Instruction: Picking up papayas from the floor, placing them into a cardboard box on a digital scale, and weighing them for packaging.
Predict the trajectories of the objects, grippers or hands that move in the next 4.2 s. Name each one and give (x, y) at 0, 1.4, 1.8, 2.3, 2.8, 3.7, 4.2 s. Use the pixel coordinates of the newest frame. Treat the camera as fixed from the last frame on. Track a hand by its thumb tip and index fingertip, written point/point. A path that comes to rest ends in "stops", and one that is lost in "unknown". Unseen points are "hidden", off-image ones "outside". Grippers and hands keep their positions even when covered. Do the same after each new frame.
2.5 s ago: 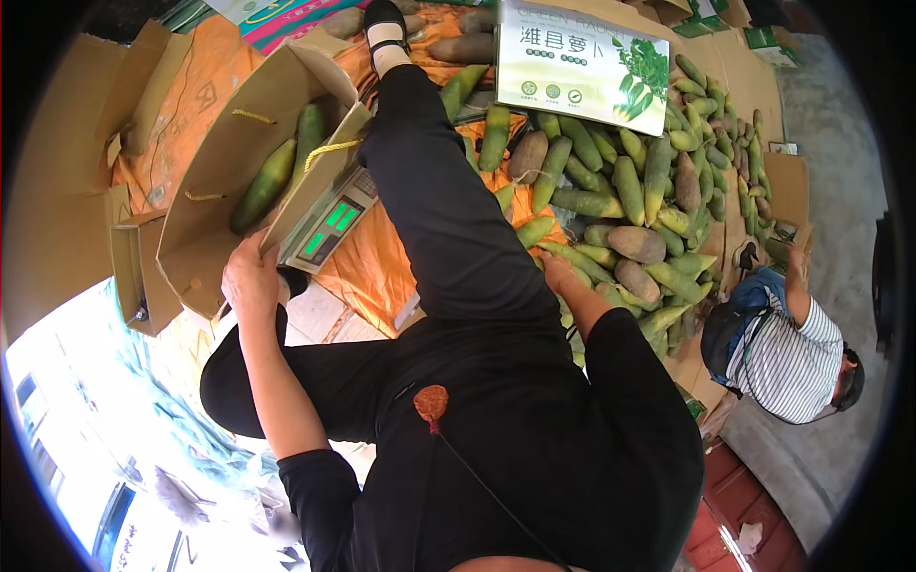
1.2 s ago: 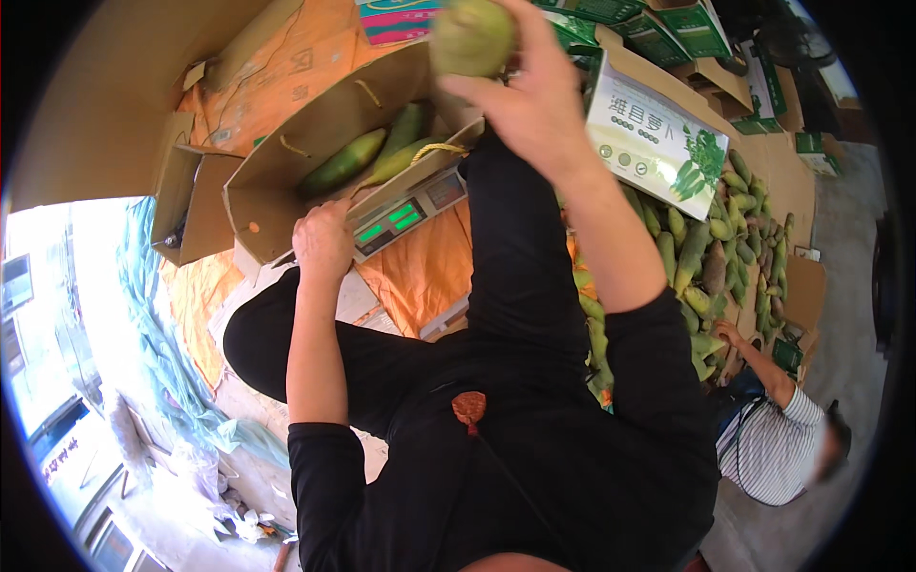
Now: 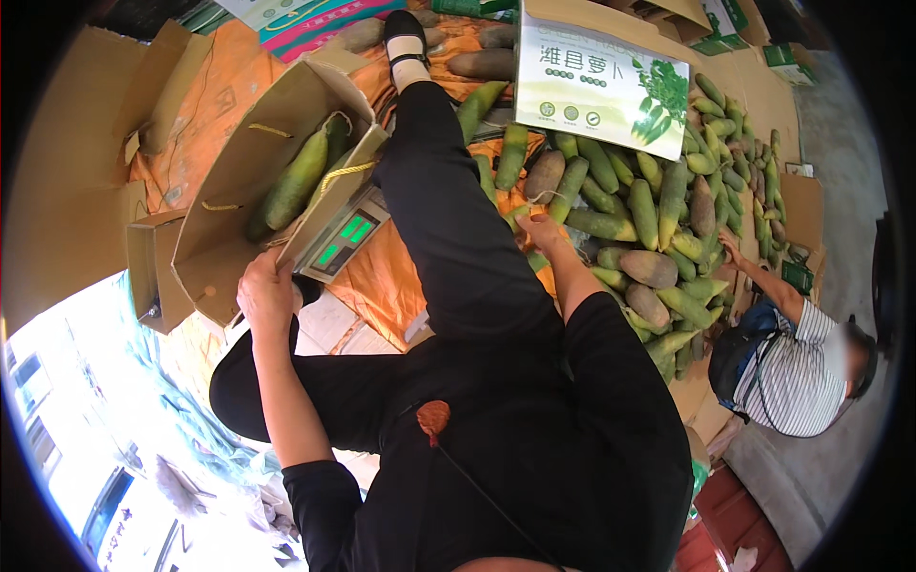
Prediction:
long green papaya: (524, 223) (298, 101) (319, 202) stops
long green papaya: (568, 189) (568, 189) (568, 189) (567, 188) (567, 190) (581, 211) (502, 77)
right hand: (518, 215)/(529, 220) (281, 100)/(286, 61) (480, 72)/(479, 58) (554, 195)/(564, 189) (546, 213)/(561, 222) (584, 229)/(579, 232) (533, 133)/(528, 113)

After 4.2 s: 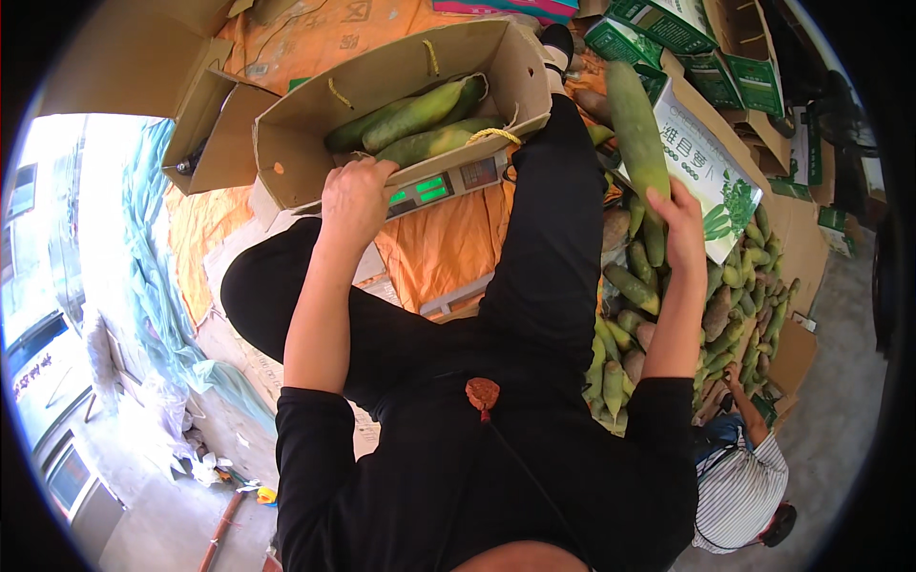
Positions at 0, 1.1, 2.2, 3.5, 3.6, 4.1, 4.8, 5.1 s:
cardboard gift box with yellow rope handles: (404, 114) (402, 115) (404, 118) (251, 143) (236, 158) (255, 383) (338, 415) (335, 412)
long green papaya: (637, 132) (344, 397) stops
left hand: (390, 188)/(391, 169) (359, 151)/(351, 145) (289, 165)/(279, 153) (173, 249)/(178, 262) (167, 267)/(173, 278) (262, 432)/(268, 436) (332, 457)/(332, 460) (304, 453)/(305, 454)
right hand: (652, 189)/(649, 172) (553, 68)/(549, 56) (531, 83)/(544, 65) (335, 32)/(373, 28) (307, 50)/(347, 42) (282, 306)/(285, 300) (276, 365)/(276, 362) (244, 279)/(246, 274)

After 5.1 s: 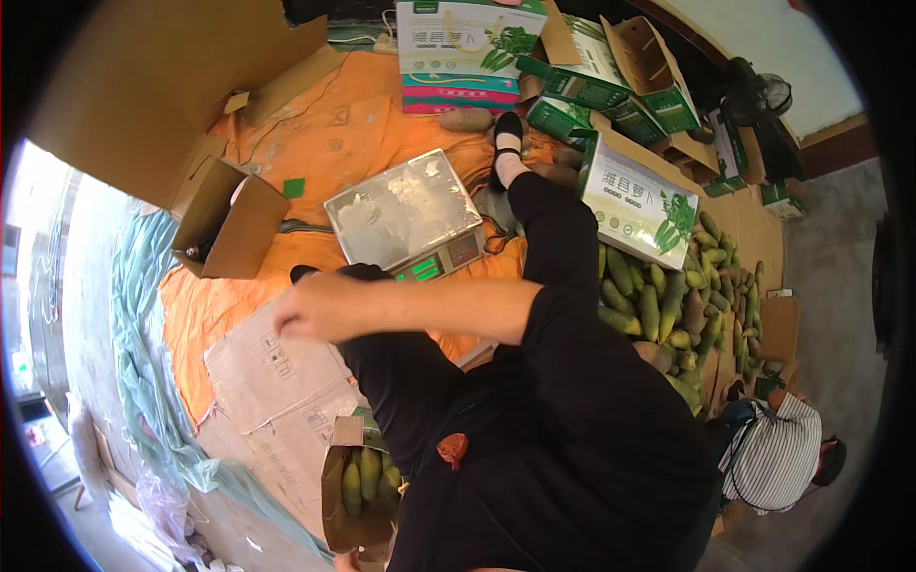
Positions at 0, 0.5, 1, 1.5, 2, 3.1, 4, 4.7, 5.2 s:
cardboard gift box with yellow rope handles: (640, 197) (640, 197) (636, 193) (632, 192) (642, 183) (402, 179) (396, 186) stops
long green papaya: hidden hidden hidden hidden hidden hidden (565, 240) (566, 243) (585, 156)
left hand: (328, 544)/(329, 546) (238, 517)/(232, 516) (255, 285)/(251, 276) (309, 246)/(306, 238) (312, 238)/(308, 230) (366, 276)/(369, 230) (385, 253)/(380, 244) (388, 253)/(385, 248) (386, 255)/(387, 248)
right hand: (290, 333)/(289, 332) (568, 131)/(566, 130) (641, 157)/(638, 155) (637, 174)/(638, 157) (640, 195)/(638, 182) (381, 253)/(379, 255) (566, 239)/(572, 230) (549, 265)/(552, 265) (602, 196)/(601, 166)

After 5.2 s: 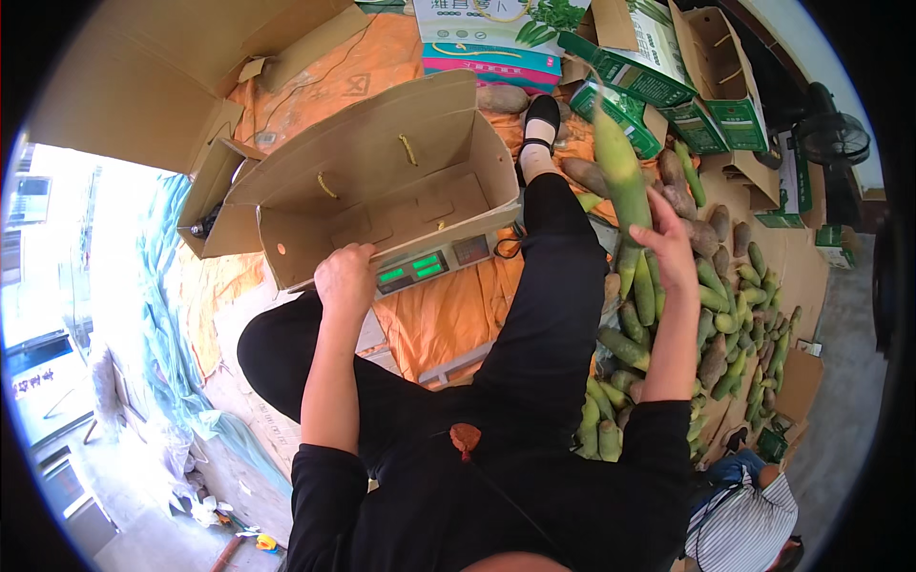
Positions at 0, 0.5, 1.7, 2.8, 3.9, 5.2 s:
long green papaya: (620, 172) (388, 191) (457, 210) stops
long green papaya: (587, 202) (587, 202) (584, 202) (612, 214) (344, 215) (368, 216)
right hand: (630, 229)/(639, 187) (439, 201)/(428, 172) (568, 215)/(561, 196) (621, 242)/(635, 213) (360, 207)/(352, 196) (512, 288)/(521, 270)

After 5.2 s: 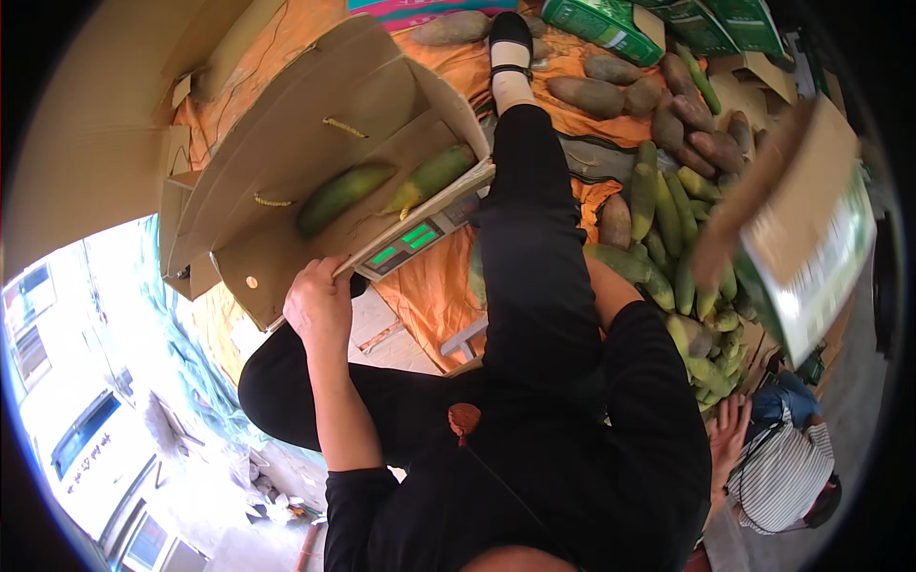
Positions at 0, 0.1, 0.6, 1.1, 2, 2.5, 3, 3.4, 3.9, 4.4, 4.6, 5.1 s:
cardboard gift box with yellow rope handles: (341, 172) (339, 175) (333, 179) (330, 183) (323, 184) (333, 171) (331, 177) (331, 183) (318, 187) (321, 184) (332, 188) (337, 175)
long green papaya: (477, 272) (477, 272) (484, 279) (604, 222) (382, 155) stops
long green papaya: (618, 263) (618, 263) (618, 263) hidden hidden (611, 254) (626, 268) (648, 124) (324, 156) (435, 167) stops
long green papaya: hidden hidden hidden hidden hidden hidden hidden (623, 292) (623, 292) (623, 292) (623, 292) (638, 252)
right hand: (519, 239)/(525, 216) (519, 241)/(526, 219) (517, 222)/(523, 208) (602, 239)/(604, 207) (401, 138)/(388, 97) (617, 259)/(624, 226) (614, 256)/(626, 229) (658, 169)/(685, 125) (309, 213)/(277, 181) (413, 179)/(400, 141) (596, 151)/(597, 125) (625, 258)/(647, 249)

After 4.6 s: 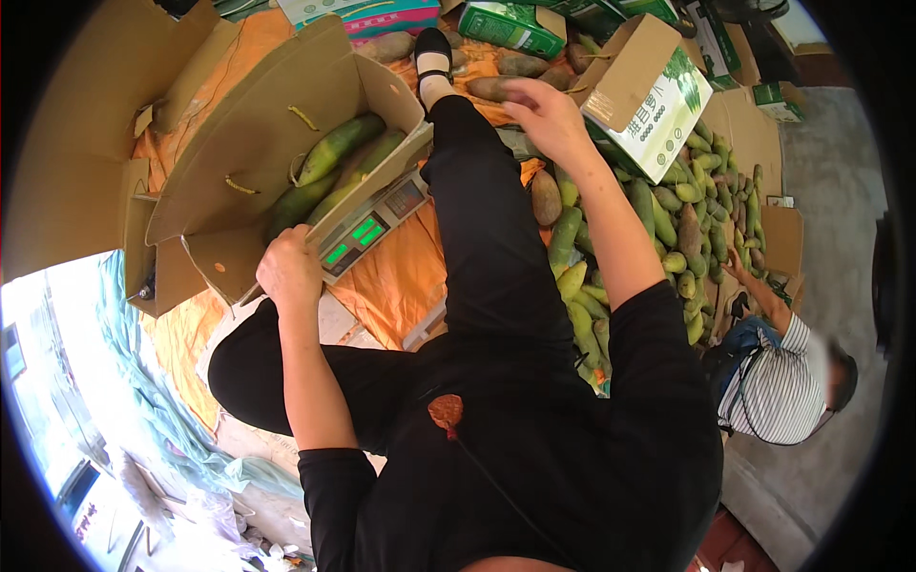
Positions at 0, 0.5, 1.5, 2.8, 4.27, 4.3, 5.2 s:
long green papaya: (564, 236) (576, 224) (492, 61) (306, 204) stops
long green papaya: (567, 186) (567, 186) (567, 186) (567, 171) (579, 93) (573, 81) (352, 140)
right hand: (509, 108)/(507, 90) (563, 229)/(583, 220) (495, 108)/(495, 44) (568, 163)/(584, 144) (605, 116)/(629, 86) (606, 104)/(633, 72) (569, 182)/(574, 168)

